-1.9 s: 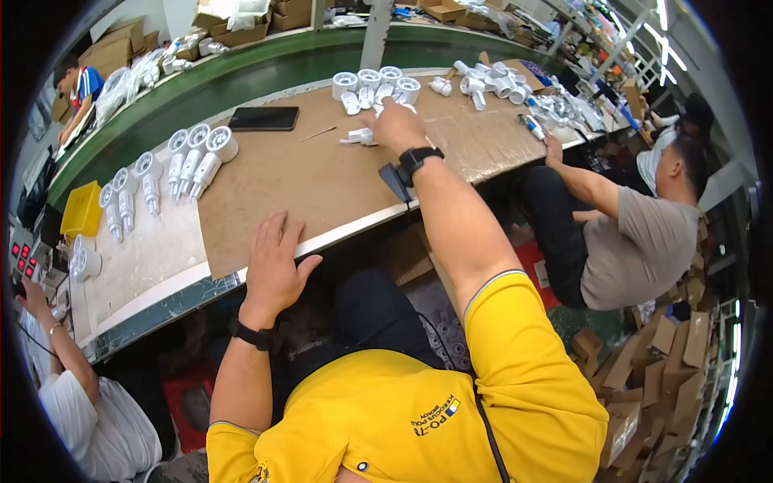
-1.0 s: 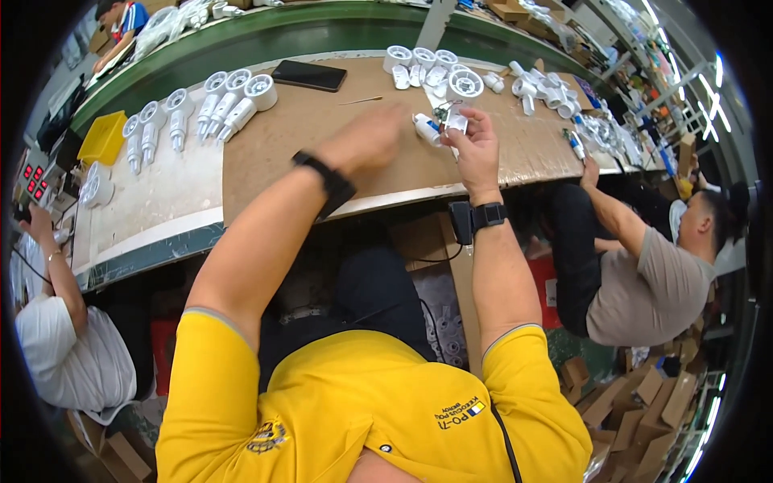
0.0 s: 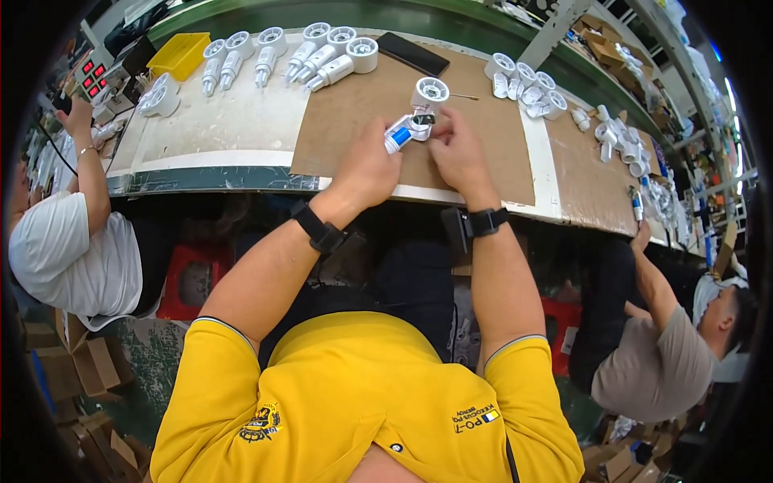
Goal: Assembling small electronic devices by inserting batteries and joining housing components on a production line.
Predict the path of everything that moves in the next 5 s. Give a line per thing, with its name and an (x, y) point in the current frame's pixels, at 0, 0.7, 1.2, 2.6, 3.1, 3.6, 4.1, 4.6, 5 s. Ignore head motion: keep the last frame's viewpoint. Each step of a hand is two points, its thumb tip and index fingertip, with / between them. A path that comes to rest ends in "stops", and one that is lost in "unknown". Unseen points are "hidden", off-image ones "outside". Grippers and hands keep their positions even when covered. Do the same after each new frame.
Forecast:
white handheld fan with blue battery: (419, 116) (439, 138) (428, 134) (434, 111) stops
left hand: (399, 154)/(389, 130) (432, 119)/(433, 115) (426, 109)/(426, 108) (430, 99)/(429, 97) (427, 95)/(428, 91) stops
right hand: (421, 140)/(427, 118) (456, 125)/(451, 116) (443, 134)/(439, 121) (442, 115)/(446, 108) (440, 105)/(446, 97) (441, 105)/(445, 97) stops

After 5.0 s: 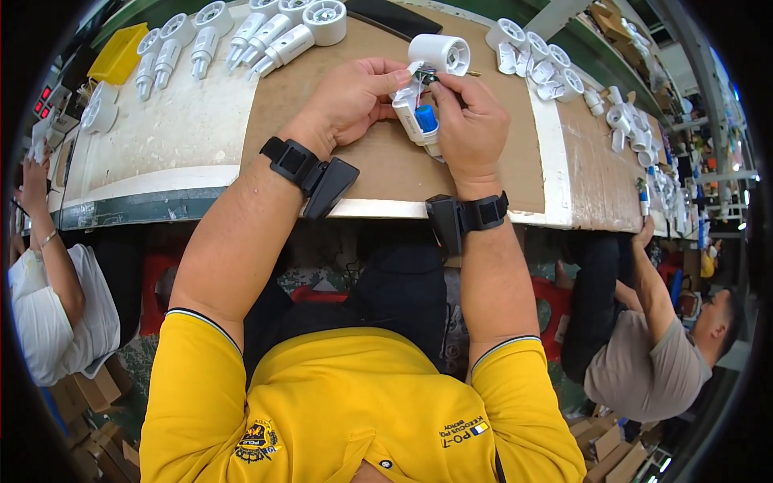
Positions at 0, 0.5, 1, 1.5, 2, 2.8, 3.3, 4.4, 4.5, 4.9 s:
white handheld fan with blue battery: (425, 89) (426, 86) (430, 72) (439, 52) (440, 54) (413, 55) (397, 58) (405, 48) (401, 46) (402, 53)
left hand: (409, 71)/(416, 73) (412, 74)/(416, 74) (416, 76)/(420, 66) (435, 78)/(423, 57) (438, 78)/(416, 60) (413, 74)/(415, 54) (388, 64)/(403, 54) (402, 61)/(400, 29) (401, 59)/(397, 28) (391, 64)/(390, 28)
right hand: (440, 86)/(442, 77) (436, 87)/(438, 78) (433, 83)/(435, 76) (452, 74)/(448, 67) (457, 75)/(452, 69) (428, 74)/(434, 66) (407, 77)/(416, 65) (427, 103)/(430, 56) (426, 101)/(427, 57) (418, 119)/(410, 79)

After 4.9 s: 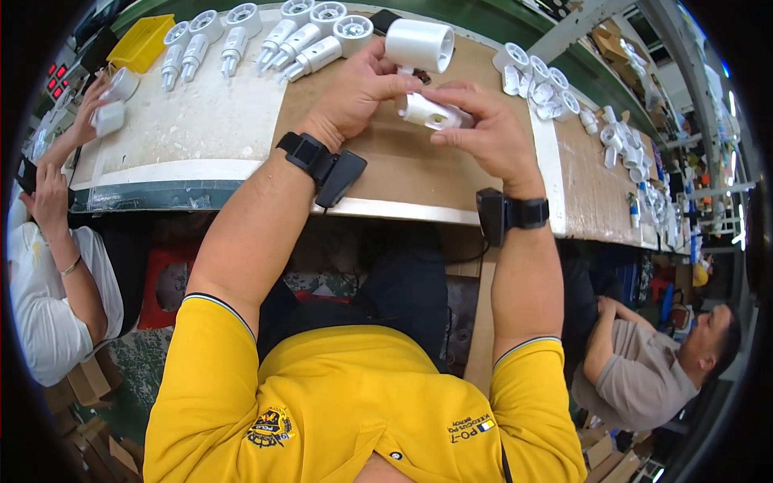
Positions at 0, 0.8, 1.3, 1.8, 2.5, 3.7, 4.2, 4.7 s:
white handheld fan with blue battery: (425, 72) (425, 75) (402, 59) (418, 66) stops
left hand: (416, 81)/(415, 48) (428, 91)/(413, 45) (409, 72)/(392, 39) (419, 83)/(420, 53) (420, 90)/(412, 55) (424, 91)/(411, 51) (424, 88)/(407, 51) (425, 89)/(414, 56)
right hand: (436, 132)/(430, 96) (420, 119)/(438, 98) (415, 101)/(425, 89) (427, 114)/(429, 85) (437, 85)/(442, 75) (420, 101)/(445, 68) (413, 97)/(430, 68) (406, 103)/(424, 74)

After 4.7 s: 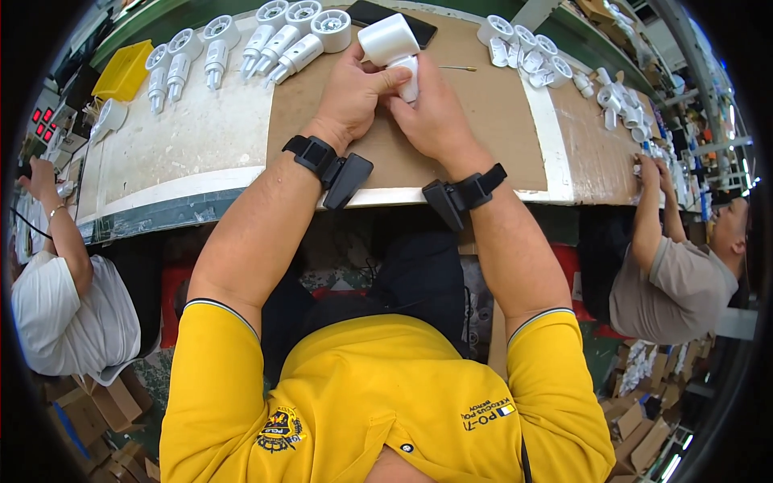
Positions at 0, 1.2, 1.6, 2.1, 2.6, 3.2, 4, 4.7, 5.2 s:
white handheld fan with blue battery: (394, 51) (407, 57) (164, 98) (140, 120) (136, 139) stops
left hand: (408, 72)/(393, 41) (409, 89)/(401, 75) (178, 122)/(157, 125) (144, 133)/(125, 138) (370, 175)/(370, 136) (376, 166)/(371, 133) (336, 163)/(328, 140) (332, 163)/(324, 145) (337, 167)/(329, 149)
right hand: (392, 89)/(405, 58) (419, 118)/(424, 108) (420, 119)/(424, 109) (416, 121)/(418, 113) (416, 120)/(418, 112) (422, 104)/(419, 98) (425, 108)/(428, 103) (416, 115)/(419, 110) (426, 122)/(428, 115)

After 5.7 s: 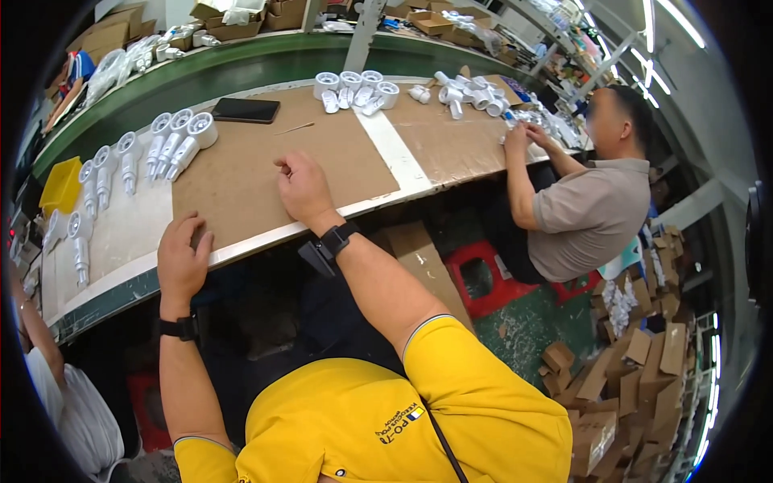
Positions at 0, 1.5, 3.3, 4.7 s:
left hand: (204, 235)/(197, 222) (197, 235)/(192, 223) (197, 236)/(194, 229) (165, 231)/(167, 221)
right hand: (278, 169)/(278, 166) (264, 185)/(265, 186) stops

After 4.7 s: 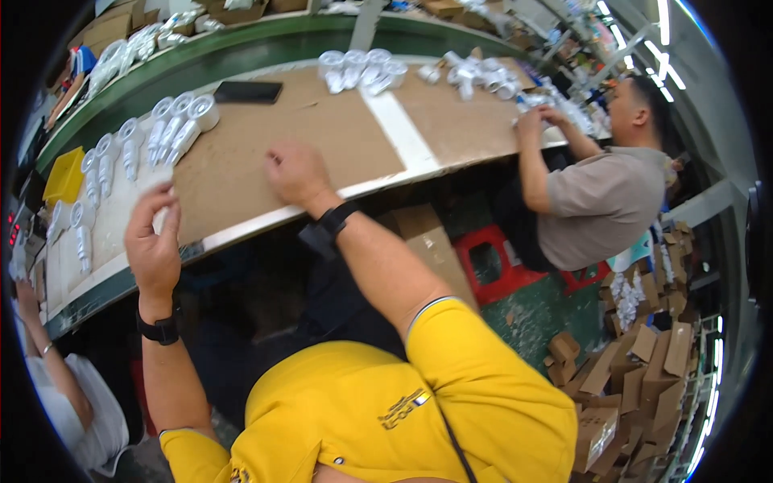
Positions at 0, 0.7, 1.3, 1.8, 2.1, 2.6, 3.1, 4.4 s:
white handheld fan with blue battery: hidden hidden hidden (457, 92) (457, 92) (457, 92) (444, 101) (293, 108)
left hand: (169, 212)/(170, 201) (71, 339)/(66, 305) (105, 277)/(100, 244) (64, 318)/(58, 283) (98, 290)/(91, 257) (85, 277)/(83, 242) (142, 173)/(154, 136) (282, 113)/(297, 113)
right hand: (272, 158)/(272, 159) (586, 221)/(577, 194) (634, 308)/(640, 286) (647, 281)/(652, 267) (651, 311)/(660, 296) (635, 200)/(641, 186) (439, 120)/(453, 100) (289, 128)/(301, 101)

